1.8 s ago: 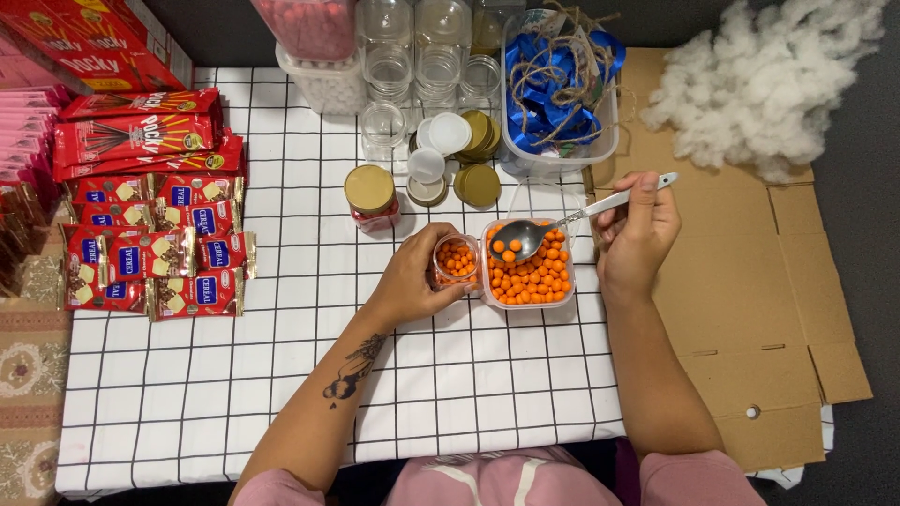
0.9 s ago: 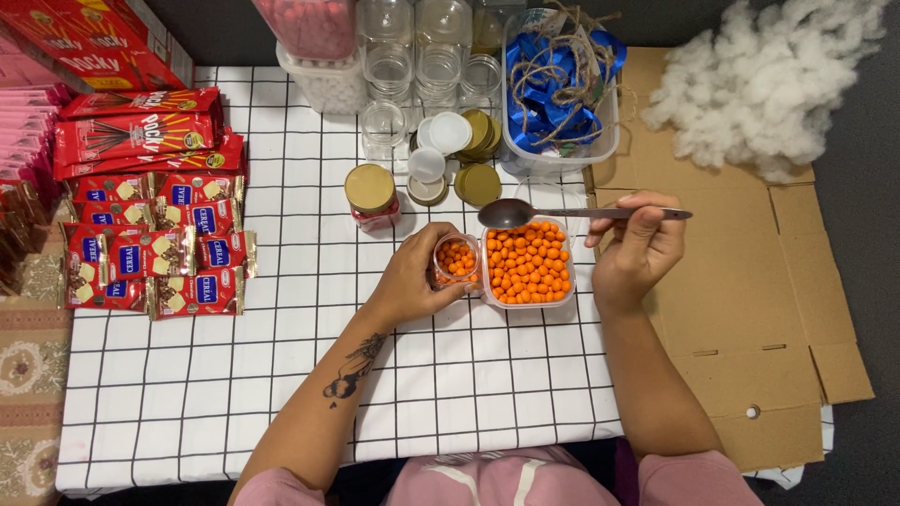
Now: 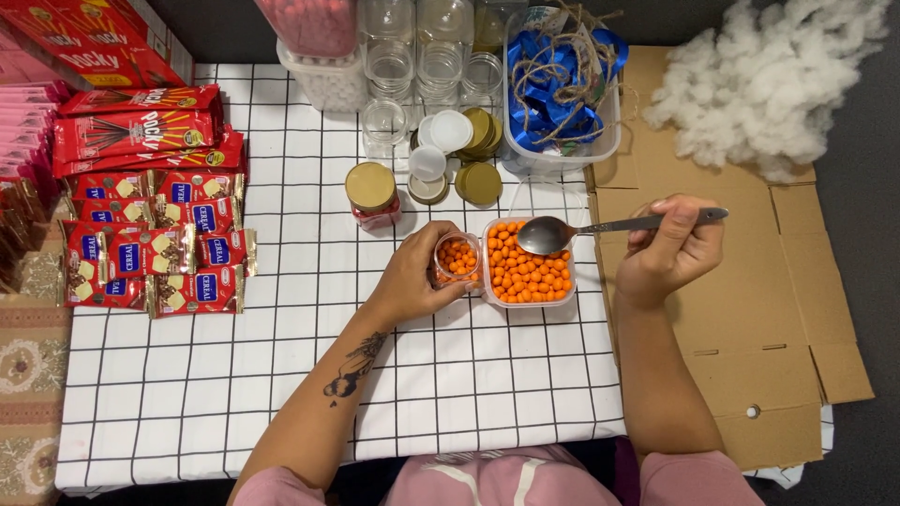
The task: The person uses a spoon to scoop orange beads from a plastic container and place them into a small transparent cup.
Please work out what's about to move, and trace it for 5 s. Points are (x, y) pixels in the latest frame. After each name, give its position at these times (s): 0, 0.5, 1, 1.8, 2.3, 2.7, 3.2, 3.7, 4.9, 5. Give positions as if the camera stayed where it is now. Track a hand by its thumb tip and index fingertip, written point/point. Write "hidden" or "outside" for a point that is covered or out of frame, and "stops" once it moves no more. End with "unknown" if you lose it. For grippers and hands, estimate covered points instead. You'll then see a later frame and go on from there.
metal spoon: (619, 226) (609, 232) (578, 214) (568, 212) (554, 214) (588, 214) (584, 234) (563, 228) (557, 213) (556, 213)
right hand: (695, 202)/(659, 212) (680, 220)/(646, 222) (640, 172)/(610, 189) (646, 182)/(616, 190) (620, 202)/(596, 203) (676, 205)/(640, 202) (645, 188)/(608, 206) (605, 176)/(581, 198) (629, 196)/(601, 198) (629, 196)/(601, 199)

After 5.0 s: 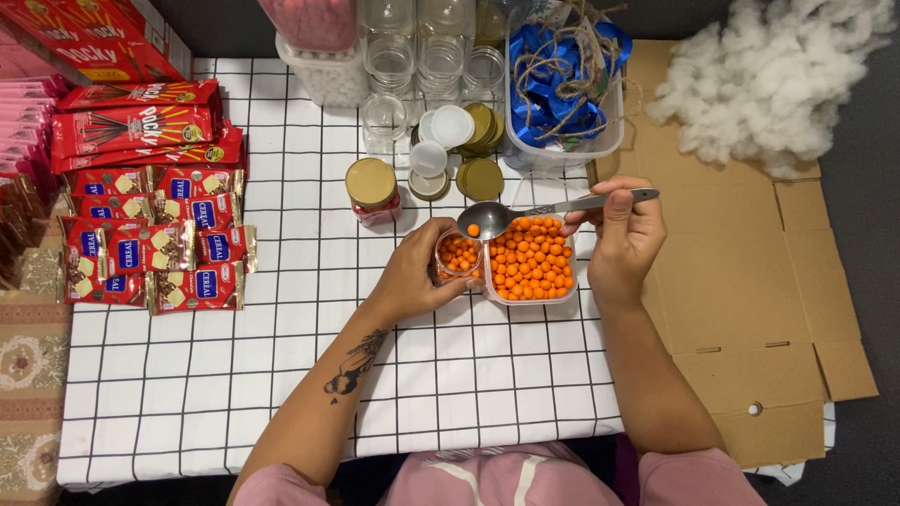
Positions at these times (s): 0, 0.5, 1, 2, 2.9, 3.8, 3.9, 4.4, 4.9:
metal spoon: (558, 208) (597, 208) (583, 228) (560, 207) (653, 233) (595, 211) (598, 210) (595, 205) (573, 211)
right hand: (632, 190)/(604, 193) (686, 197)/(649, 194) (644, 190)/(611, 205) (631, 189)/(602, 193) (742, 246)/(693, 233) (673, 184)/(631, 192) (676, 179)/(637, 188) (671, 166)/(636, 180) (657, 192)/(620, 194)

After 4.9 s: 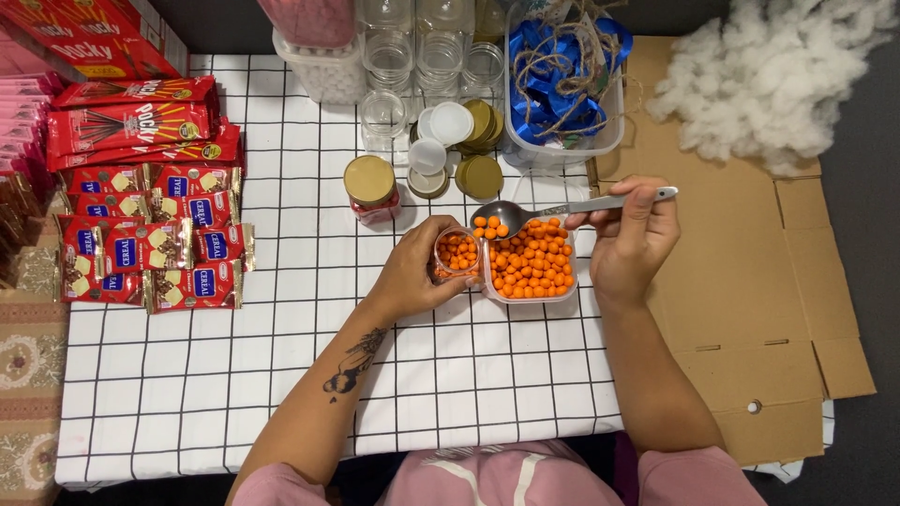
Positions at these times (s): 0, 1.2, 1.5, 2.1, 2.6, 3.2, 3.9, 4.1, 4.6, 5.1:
metal spoon: (572, 208) (626, 221) (602, 229) (569, 216) (588, 208) (561, 206) (551, 214) (593, 214) (600, 234) (587, 220)
right hand: (657, 189)/(619, 191) (712, 200)/(668, 209) (671, 193)/(639, 212) (623, 165)/(597, 185) (664, 166)/(632, 180) (637, 187)/(608, 191) (633, 204)/(599, 207) (689, 197)/(644, 205) (677, 197)/(629, 215) (653, 165)/(616, 188)

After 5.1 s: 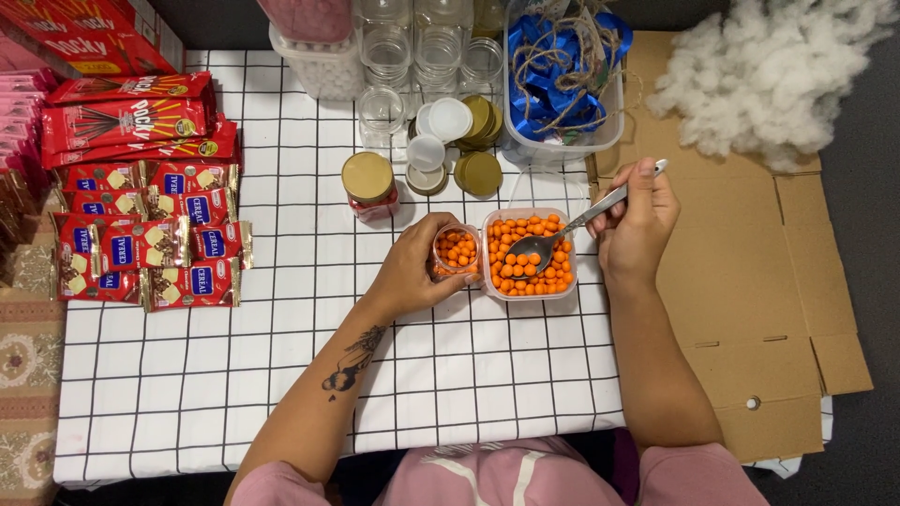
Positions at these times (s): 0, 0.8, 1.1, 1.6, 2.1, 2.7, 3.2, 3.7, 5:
metal spoon: (586, 215) (567, 202) (563, 202) (554, 206) (569, 208) (642, 229) (612, 246) (615, 220) (567, 201)
right hand: (653, 160)/(616, 183) (649, 184)/(615, 186) (646, 189)/(610, 189) (632, 200)/(600, 198) (655, 206)/(618, 204) (731, 246)/(680, 228) (670, 254)/(634, 247) (675, 181)/(633, 202) (655, 178)/(616, 183)

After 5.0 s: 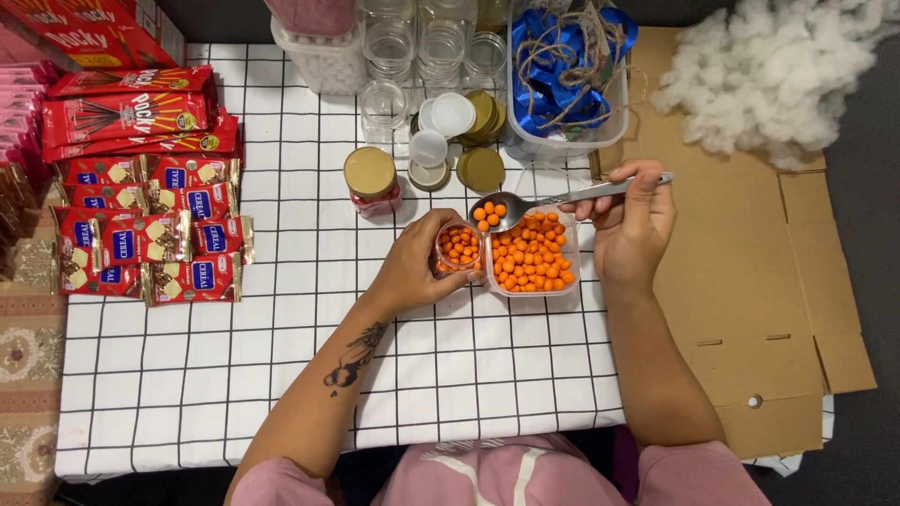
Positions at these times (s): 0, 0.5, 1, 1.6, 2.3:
metal spoon: (571, 197) (562, 200) (555, 203) (620, 205) (590, 206)
right hand: (659, 174)/(620, 179) (650, 185)/(613, 184) (638, 195)/(601, 195) (718, 187)/(668, 192) (656, 153)/(618, 176)

